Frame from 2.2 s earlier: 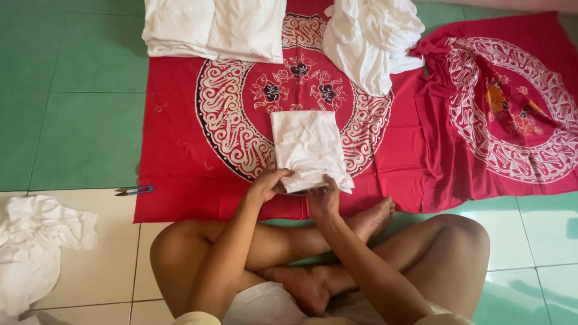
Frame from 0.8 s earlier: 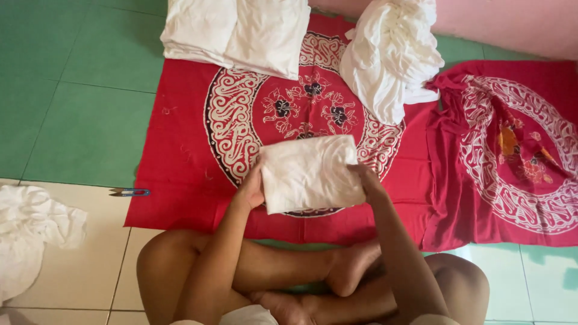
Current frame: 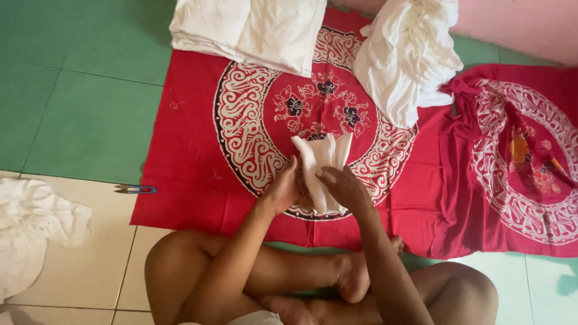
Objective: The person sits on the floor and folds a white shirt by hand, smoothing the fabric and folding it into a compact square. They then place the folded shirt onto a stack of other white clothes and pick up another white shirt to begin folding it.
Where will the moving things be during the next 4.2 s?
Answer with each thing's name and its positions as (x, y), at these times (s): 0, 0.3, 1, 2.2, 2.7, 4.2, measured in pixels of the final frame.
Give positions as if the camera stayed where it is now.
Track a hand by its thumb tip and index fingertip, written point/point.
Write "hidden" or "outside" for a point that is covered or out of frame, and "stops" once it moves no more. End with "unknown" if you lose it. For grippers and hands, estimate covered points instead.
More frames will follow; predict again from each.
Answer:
folded white shirt: (323, 168) (323, 164) (320, 178) (324, 175) (330, 165) outside
left hand: (295, 150)/(307, 154) (292, 147)/(308, 153) (297, 173)/(288, 167) (302, 183)/(294, 163) (302, 160)/(327, 160) (272, 151)/(277, 154)
right hand: (313, 179)/(316, 167) (302, 196)/(321, 172) (354, 176)/(372, 165) (353, 176)/(346, 151) (320, 186)/(329, 180) outside

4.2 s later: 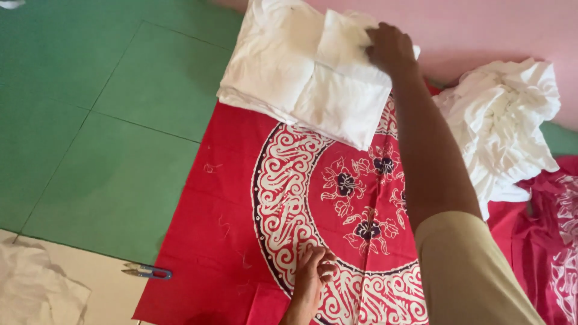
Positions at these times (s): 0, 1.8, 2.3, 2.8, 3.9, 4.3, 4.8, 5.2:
folded white shirt: (356, 47) (345, 68) (351, 79) stops
crumpled white shirt: hidden hidden hidden hidden hidden hidden (531, 136) (537, 176)
right hand: (369, 48)/(368, 36) (316, 66)/(352, 32) (366, 77)/(398, 49) (495, 266)/(523, 258) (492, 255)/(516, 246) (561, 114)/outside (520, 169)/(521, 173) (574, 241)/(568, 243)

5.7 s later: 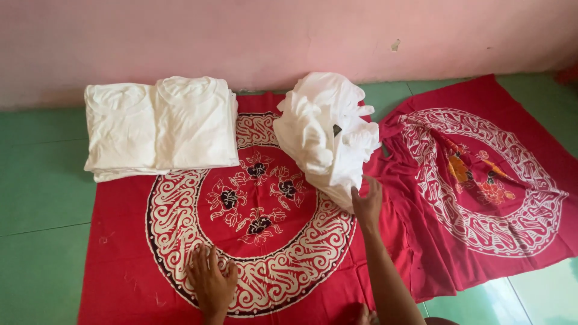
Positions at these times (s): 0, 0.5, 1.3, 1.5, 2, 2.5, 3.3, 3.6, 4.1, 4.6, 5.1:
crumpled white shirt: (336, 158) (302, 168) (300, 211) (305, 207) (302, 213) (302, 228) (286, 240) (250, 254) (241, 247) (254, 259) (230, 263)
left hand: (231, 262)/(212, 245) (231, 263)/(212, 246) (230, 267)/(209, 249) (225, 269)/(212, 250) (187, 282)/(190, 273) (243, 309)/(241, 301) (239, 277)/(236, 294) (209, 289)/(205, 304) (184, 259)/(180, 266) (158, 253)/(167, 264) (222, 263)/(252, 270)
right hand: (354, 187)/(363, 176) (342, 166)/(347, 163) (266, 288)/(296, 255) (275, 275)/(286, 261) (269, 281)/(299, 251) (280, 287)/(277, 288) (296, 272)/(305, 255) (284, 217)/(289, 202) (285, 187)/(288, 182) (334, 241)/(337, 230) (259, 266)/(260, 259)

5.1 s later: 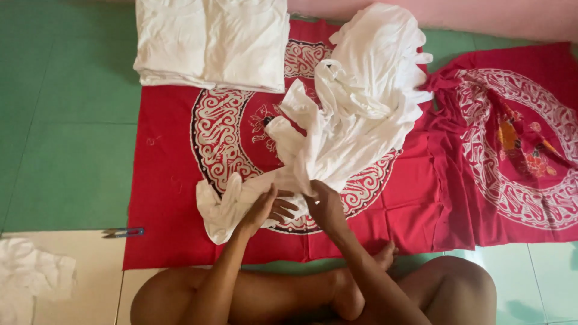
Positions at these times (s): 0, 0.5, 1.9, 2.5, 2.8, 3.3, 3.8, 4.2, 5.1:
crumpled white shirt: (275, 185) (274, 184) (283, 181) (282, 185) (286, 192) (285, 190) (289, 197) (295, 200) (296, 196)
left hand: (273, 182)/(294, 195) (287, 193)/(272, 211) (242, 176)/(240, 170) (267, 203)/(234, 168) (251, 218)/(252, 197) (249, 219)/(244, 217) (252, 234)/(255, 226) (271, 214)/(269, 204) (256, 252)/(255, 224)
right hand: (302, 193)/(303, 187) (292, 169)/(301, 172) (346, 107)/(358, 74) (304, 218)/(316, 209) (319, 216)/(331, 212) (332, 210)/(339, 206) (341, 230)/(342, 210) (362, 223)/(368, 194) (348, 237)/(351, 208)

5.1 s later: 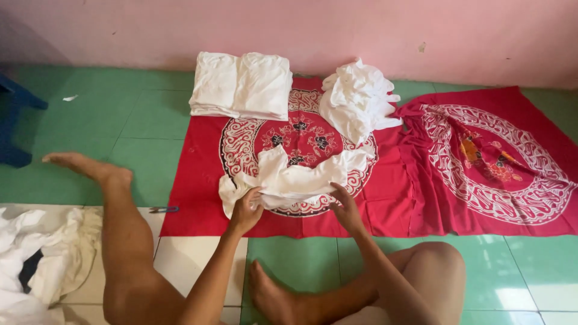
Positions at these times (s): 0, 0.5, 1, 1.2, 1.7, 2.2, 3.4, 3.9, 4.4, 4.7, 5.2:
crumpled white shirt: (294, 181) (290, 182) (290, 182) (290, 182) (290, 182) (290, 183) (296, 178) (295, 178) (292, 174) (284, 168) (282, 170)
blue thread snips: (164, 209) (164, 209) (182, 203) (188, 201) (208, 195) (314, 247) (309, 237) stops
left hand: (261, 207)/(261, 187) (144, 174)/(104, 158) (115, 112)/(112, 118) (116, 109)/(115, 122) (60, 148)/(64, 133) (150, 129)/(121, 125) (260, 174)/(265, 175) (258, 187)/(254, 185) (261, 187)/(264, 185) (246, 187)/(245, 187) (240, 184)/(243, 184)
right hand: (331, 207)/(332, 183) (329, 188)/(331, 163) (325, 182)/(322, 162) (331, 187)/(330, 167) (325, 180)/(325, 159) (325, 175)/(329, 172) (350, 177)/(348, 176) (351, 172)/(354, 172) (347, 150)/(345, 154) (269, 144)/(269, 123) (299, 162)/(302, 164)

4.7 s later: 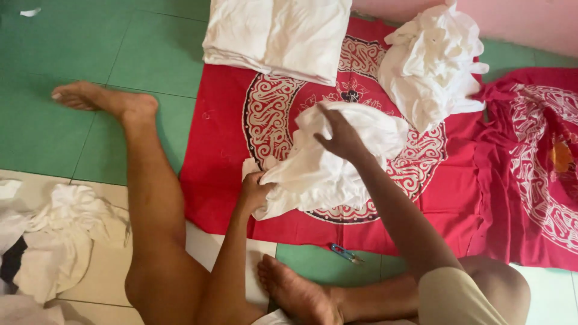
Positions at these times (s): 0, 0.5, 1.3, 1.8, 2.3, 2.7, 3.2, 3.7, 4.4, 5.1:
crumpled white shirt: (325, 162) (320, 162) (317, 163) (327, 156) (320, 159) (320, 159) (323, 164) (323, 159) (338, 161) (337, 159)
left hand: (275, 184)/(274, 183) (268, 180)/(270, 177) (251, 156)/(246, 164) (226, 147)/(223, 141) (269, 199)/(227, 162) (260, 207)/(219, 167) (245, 169)/(237, 165) (238, 163)/(235, 163) (218, 162)/(217, 163) (218, 161)/(215, 162)
right hand: (316, 136)/(320, 105) (348, 162)/(351, 163) (395, 179)/(392, 179) (442, 169)/(479, 160) (371, 214)/(400, 175) (377, 226)/(401, 182) (339, 209)/(339, 199) (350, 199)/(346, 198) (488, 192)/(492, 189) (485, 187)/(484, 189)

